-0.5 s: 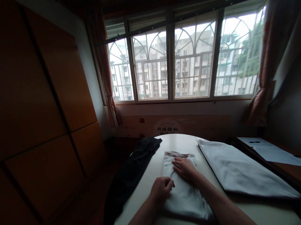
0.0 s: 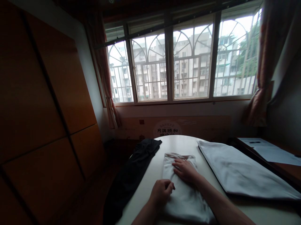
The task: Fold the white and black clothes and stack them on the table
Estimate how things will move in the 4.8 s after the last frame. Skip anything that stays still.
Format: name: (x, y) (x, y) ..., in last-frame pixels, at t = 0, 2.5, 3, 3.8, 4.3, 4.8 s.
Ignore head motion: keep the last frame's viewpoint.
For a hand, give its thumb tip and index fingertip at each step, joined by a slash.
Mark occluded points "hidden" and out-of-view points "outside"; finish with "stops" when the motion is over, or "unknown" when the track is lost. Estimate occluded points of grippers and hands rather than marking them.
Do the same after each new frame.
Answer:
white folded garment: (183, 187) (183, 187) (183, 187) (183, 187) outside outside

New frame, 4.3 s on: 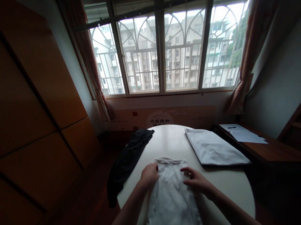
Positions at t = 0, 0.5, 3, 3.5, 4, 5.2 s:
white folded garment: (172, 191) (172, 190) (174, 190) (174, 187) (179, 176) (215, 107)
left hand: (155, 176)/(158, 171) (157, 172)/(160, 164) unknown
right hand: (185, 183)/(180, 172) (185, 180)/(180, 163) outside/(197, 224) (210, 208)/(200, 204) (210, 181)/(203, 179) (227, 102)/(227, 105)

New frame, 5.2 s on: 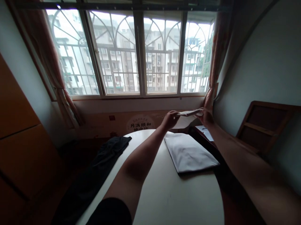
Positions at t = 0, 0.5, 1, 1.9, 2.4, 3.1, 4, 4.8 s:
white folded garment: (188, 115) (186, 147) (187, 150) (181, 152) stops
black Nike T-shirt: (95, 175) (95, 175) (95, 175) (95, 175) (99, 176) (118, 191) hidden hidden
black garment with small white logo: hidden hidden hidden hidden hidden (87, 163) (104, 190) (84, 182)
left hand: (179, 117)/(181, 117) (184, 163)/(188, 162) (190, 173)/(192, 169) (190, 183)/(191, 168) (97, 174)/(96, 169) (130, 194)/(134, 190) (120, 176)/(121, 170) (116, 164)/(118, 159)
right hand: (200, 109)/(200, 112) (206, 154)/(203, 155) (208, 157)/(203, 156) (183, 141)/(183, 136) (171, 168)/(169, 161) (137, 170)/(139, 163) unknown

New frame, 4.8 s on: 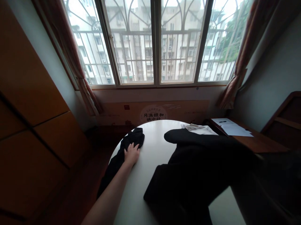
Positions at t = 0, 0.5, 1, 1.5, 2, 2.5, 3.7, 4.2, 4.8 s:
black Nike T-shirt: hidden (177, 181) (180, 183) (182, 165) (177, 147) (191, 181) (192, 131) (230, 79) (211, 133)
left hand: (139, 149)/(139, 144) (153, 158)/(154, 150) (156, 154)/(159, 153) (148, 118)/(145, 119) (147, 80)/(144, 88) (192, 101)/(193, 103) (149, 73)/(143, 82) unknown

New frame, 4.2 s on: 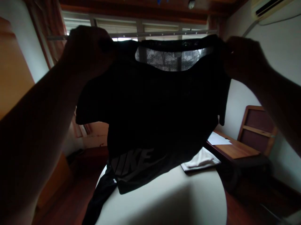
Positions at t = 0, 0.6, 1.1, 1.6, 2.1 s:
black Nike T-shirt: (158, 112) (164, 136) (158, 167) (159, 176) (159, 181)
left hand: (122, 45)/(110, 49) (131, 66)/(115, 66) (140, 126)/(136, 126) (141, 141)/(140, 138) (123, 162)/(123, 163)
right hand: (216, 45)/(216, 58) (201, 64)/(211, 68) (171, 124)/(173, 124) (169, 137)/(168, 134) (180, 154)/(176, 151)

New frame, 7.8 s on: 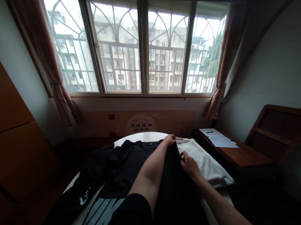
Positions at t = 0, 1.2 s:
black Nike T-shirt: (146, 181) (149, 196)
left hand: (177, 140)/(175, 139) (120, 142)/(124, 140)
right hand: (183, 161)/(180, 156) (178, 170)/(174, 163)

